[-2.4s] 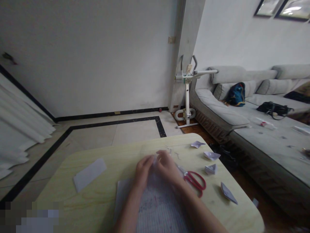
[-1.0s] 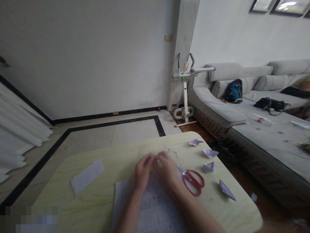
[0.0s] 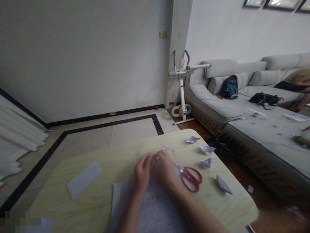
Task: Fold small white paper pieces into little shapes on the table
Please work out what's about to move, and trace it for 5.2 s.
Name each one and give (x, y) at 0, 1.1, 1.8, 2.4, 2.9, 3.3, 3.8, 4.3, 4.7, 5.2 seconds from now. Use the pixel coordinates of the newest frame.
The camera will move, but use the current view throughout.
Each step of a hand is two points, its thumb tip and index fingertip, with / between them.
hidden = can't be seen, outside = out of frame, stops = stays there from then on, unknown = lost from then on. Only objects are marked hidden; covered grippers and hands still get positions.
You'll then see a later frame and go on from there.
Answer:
small folded white paper: (152, 155) (153, 155) (152, 155) (151, 158) (151, 156) (147, 157) (146, 158) (146, 157) stops
left hand: (151, 157)/(152, 154) (152, 159)/(153, 154) (149, 157)/(151, 153) (149, 157)/(152, 153) (151, 157)/(153, 153) (144, 155)/(147, 152) stops
right hand: (154, 159)/(153, 160) (155, 159)/(154, 153) (154, 158)/(154, 156) (152, 156)/(152, 158) (153, 156)/(153, 157) (153, 161)/(153, 156) (148, 167)/(149, 165) (147, 166)/(147, 167) (149, 165)/(147, 167) (152, 161)/(149, 163)

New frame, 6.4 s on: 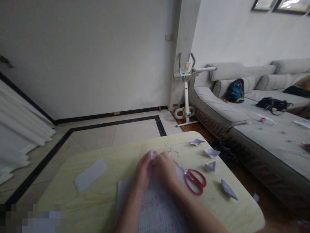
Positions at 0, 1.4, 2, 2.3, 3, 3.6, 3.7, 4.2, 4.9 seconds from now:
right hand: (156, 161)/(154, 162) (155, 163)/(153, 157) (154, 165)/(149, 154) (156, 163)/(152, 154) (159, 160)/(156, 158) stops

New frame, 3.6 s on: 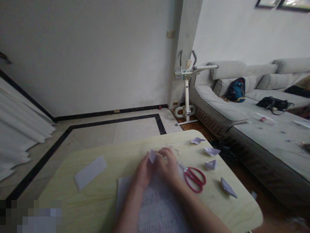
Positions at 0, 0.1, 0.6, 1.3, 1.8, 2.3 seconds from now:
small folded white paper: (153, 156) (153, 156) (157, 153) (158, 153) hidden hidden
left hand: (151, 152)/(156, 152) (150, 152)/(156, 152) (155, 155)/(158, 152) (157, 156)/(159, 151) stops

